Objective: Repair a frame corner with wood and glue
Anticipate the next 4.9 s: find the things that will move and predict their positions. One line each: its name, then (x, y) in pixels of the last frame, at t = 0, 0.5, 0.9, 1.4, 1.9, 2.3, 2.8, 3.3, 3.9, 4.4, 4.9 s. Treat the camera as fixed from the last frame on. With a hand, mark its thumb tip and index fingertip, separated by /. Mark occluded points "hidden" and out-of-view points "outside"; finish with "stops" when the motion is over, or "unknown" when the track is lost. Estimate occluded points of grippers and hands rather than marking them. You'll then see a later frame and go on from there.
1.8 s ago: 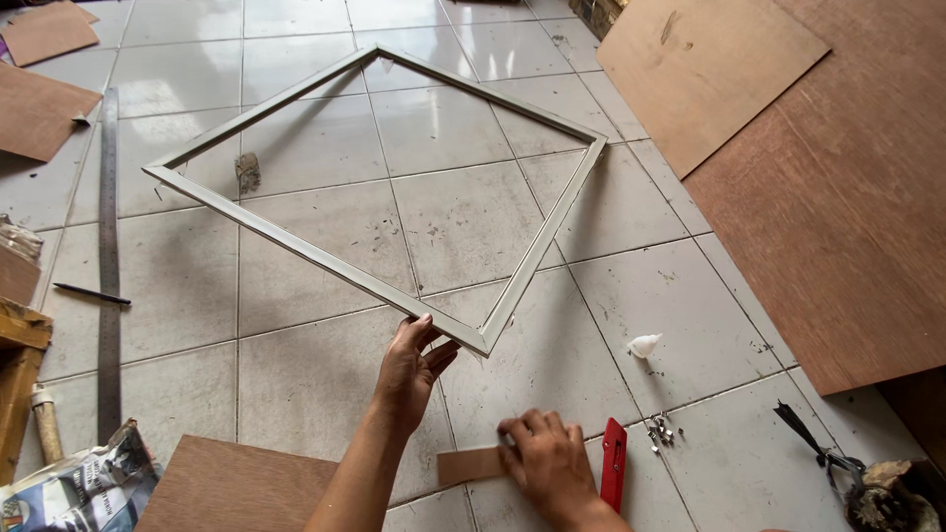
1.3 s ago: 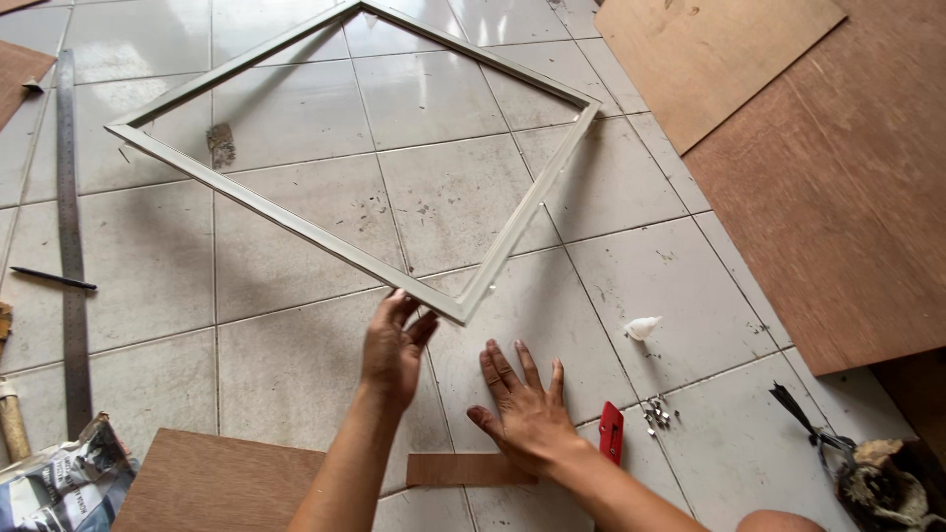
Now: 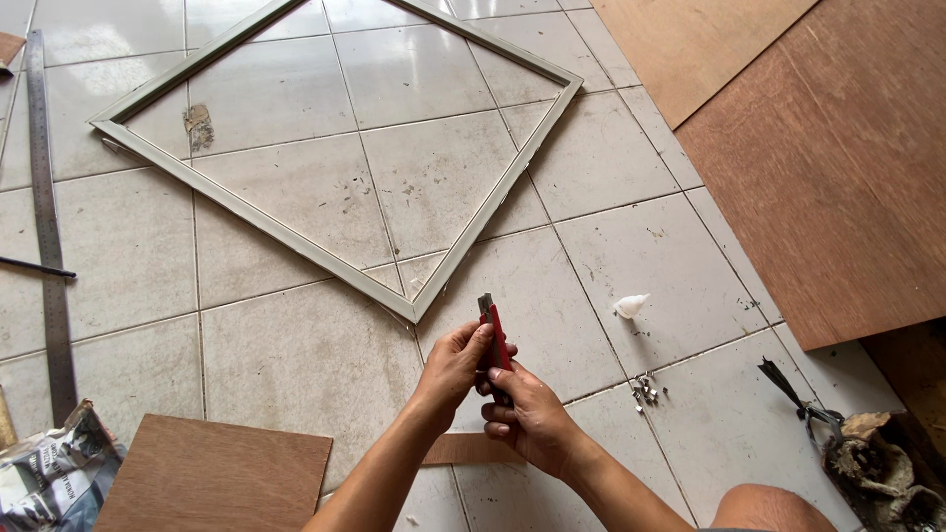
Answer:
red utility knife: (497, 341) (489, 336) (498, 333) (492, 331) (490, 326) (447, 311) (443, 370) (448, 451) (442, 441) stops
steel knife blade: hidden hidden hidden hidden hidden (480, 366) (536, 361) (544, 312) (511, 311) (491, 293) (482, 343)
left hand: (489, 325)/(502, 342) (476, 313)/(495, 325) (487, 316)/(506, 332) (483, 314)/(500, 333) (482, 308)/(494, 331) (435, 287)/(448, 303) (461, 344)/(454, 353) (470, 446)/(463, 432) (462, 356)/(449, 357) (435, 297)/(425, 314) (440, 303)/(435, 313)
right hand: (492, 370)/(486, 371) (495, 362)/(491, 356) (492, 351)/(494, 369) (493, 381)/(478, 356) (491, 367)/(482, 357) (487, 381)/(468, 389) (550, 388)/(546, 373) (549, 324)/(551, 335) (520, 319)/(520, 340) (500, 304)/(491, 316) (504, 357)/(496, 366)

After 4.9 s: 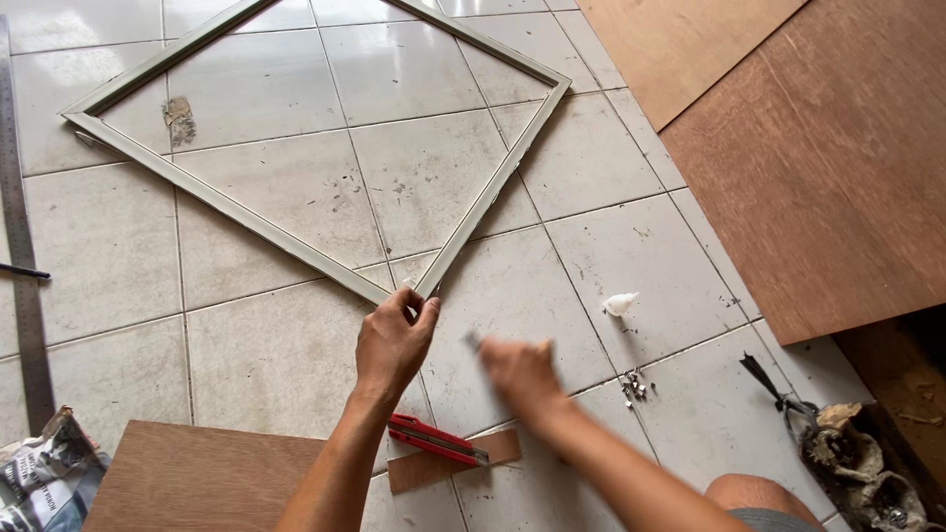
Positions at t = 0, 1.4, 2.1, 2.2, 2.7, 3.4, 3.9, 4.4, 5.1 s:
grey picture frame: (328, 120) (328, 120) (328, 120) (328, 120) (328, 118) (363, 134) (361, 128) (385, 142) (387, 133)
steel knife blade: (475, 343) (516, 304) (487, 322) (449, 404) (464, 417) stops
left hand: (434, 304)/(430, 314) (447, 321)/(456, 303) (400, 298)/(402, 280) (388, 293)/(389, 274) (348, 284)/(329, 277) (418, 288)/(407, 270) (437, 288)/(388, 272) (476, 319)/(419, 298) (473, 316)/(433, 295)
right hand: (497, 357)/(489, 365) (520, 310)/(515, 318) (500, 346)/(500, 353) (453, 412)/(467, 418) (444, 291)/(413, 285) (509, 258)/(499, 259) (455, 352)/(480, 303) (581, 355)/(577, 350) (515, 288)/(507, 314)

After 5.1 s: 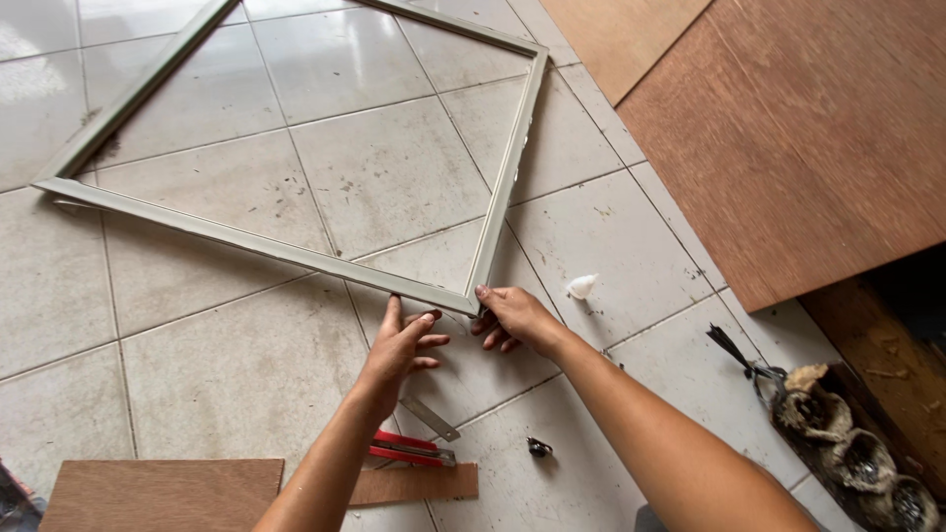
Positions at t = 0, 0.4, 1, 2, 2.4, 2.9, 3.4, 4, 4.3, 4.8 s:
small metal V-nail: hidden hidden hidden (471, 293) (470, 302) (468, 308) stops
left hand: (431, 317)/(392, 298) (425, 318)/(389, 297) (463, 375)/(462, 313) (476, 374)/(469, 320) (476, 375)/(468, 321) (477, 375)/(469, 320) (477, 375)/(468, 322) (478, 377)/(473, 308) (501, 395)/(507, 330) (503, 404)/(513, 345)
right hand: (475, 284)/(471, 311) (622, 341)/(618, 337) (603, 366)/(596, 362) (468, 293)/(460, 285) (472, 302)/(458, 291) (473, 305)/(451, 271) (471, 307)/(448, 271) (518, 292)/(515, 264) (758, 340)/(741, 332) (905, 420)/(865, 410)

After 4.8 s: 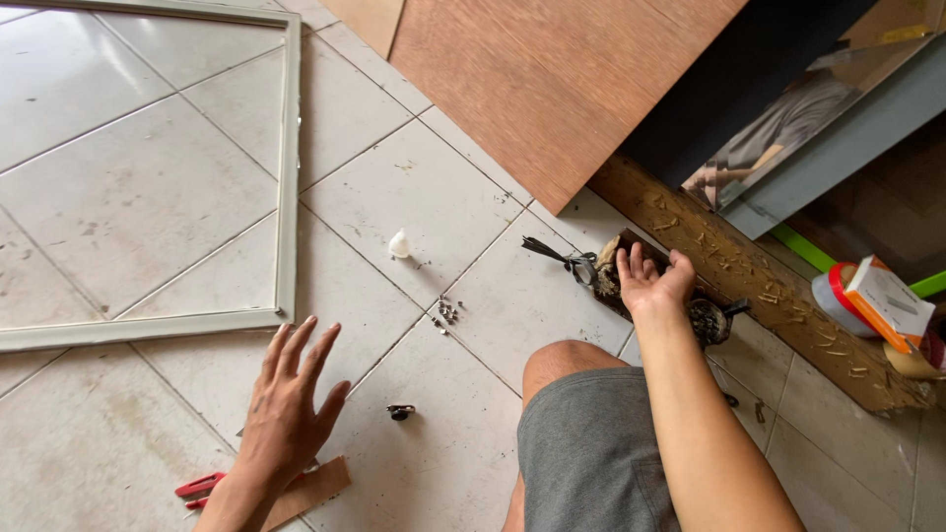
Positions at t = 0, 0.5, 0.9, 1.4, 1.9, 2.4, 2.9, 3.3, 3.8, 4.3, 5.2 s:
wooden-handled hammer: hidden hidden hidden hidden (495, 191) (131, 327) (124, 338) (122, 338) outside (144, 346) (236, 344)
left hand: (345, 386)/(333, 326) (331, 378)/(317, 323) (326, 377)/(313, 322) (323, 376)/(310, 320) (323, 372)/(320, 337) (336, 383)/(309, 324) (348, 383)/(303, 330) (349, 381)/(297, 349) (353, 384)/(301, 349) (351, 382)/(298, 358) (347, 386)/(304, 356)
right hand: (672, 256)/(653, 260) (676, 260)/(675, 263) (662, 258)/(658, 260) (671, 248)/(664, 241) (516, 232)/(530, 206) (350, 328)/(318, 293) (348, 346)/(311, 309) (343, 349)/(308, 309) (338, 335)/(310, 295) (346, 355)/(311, 312) (365, 338)/(364, 307)

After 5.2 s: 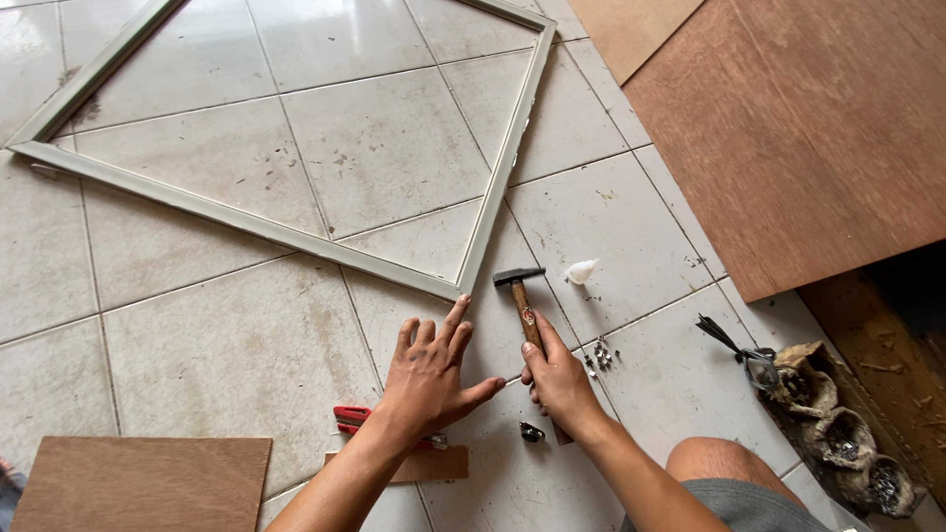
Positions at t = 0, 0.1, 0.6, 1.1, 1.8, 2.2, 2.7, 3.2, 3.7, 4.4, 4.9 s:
wooden-handled hammer: (534, 340) (547, 344) (546, 365) (546, 365) (546, 365) (546, 365) (546, 365) (538, 355) (510, 335) (505, 323) (495, 334)
small metal V-nail: hidden hidden hidden (581, 317) (469, 286) (464, 290) (464, 291) (463, 296) (463, 296) (463, 296) hidden
left hand: (500, 384)/(468, 337) (500, 381)/(473, 328) (482, 342)/(469, 354) (470, 336)/(466, 334) (465, 351)/(461, 338) (464, 352)/(460, 336) (464, 351)/(460, 336) (460, 338)/(457, 311) (461, 349)/(447, 296) (468, 342)/(448, 298) (468, 342)/(449, 299)
right hand: (527, 345)/(531, 314) (536, 354)/(541, 322) (611, 336)/(615, 334) (581, 325)/(582, 323) (472, 286)/(468, 285) (465, 289)/(463, 287) (468, 288)/(463, 284) (529, 343)/(551, 311) (517, 350)/(508, 301) (507, 339)/(493, 288) (496, 355)/(482, 310)

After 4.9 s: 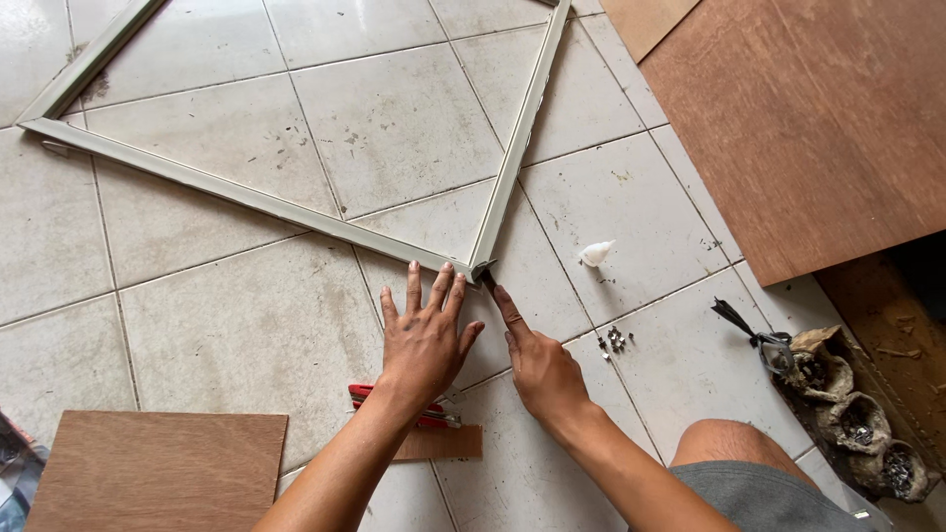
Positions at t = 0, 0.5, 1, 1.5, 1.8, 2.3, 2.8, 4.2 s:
red utility knife: (427, 414) (427, 414) (427, 414) (427, 414) (427, 414) (427, 414) (442, 396) (497, 458)
steel knife blade: (447, 385) (447, 385) (447, 385) (447, 385) (447, 385) (427, 380) (456, 449) (446, 508)
wooden-handled hammer: (510, 313) (516, 307) (537, 321) (565, 332) stops
left hand: (481, 323)/(461, 280) (481, 323)/(461, 279) (483, 325)/(461, 280) (445, 277)/(416, 327) (436, 323)/(418, 325) (421, 374)/(418, 349) (431, 413)/(425, 401) (417, 408)/(421, 410)
right hand: (509, 336)/(495, 290) (511, 324)/(501, 274) (532, 318)/(536, 283) (529, 325)/(523, 313) (446, 400)/(451, 371) (427, 424)/(442, 402) (490, 361)/(487, 372) (501, 443)/(490, 431)

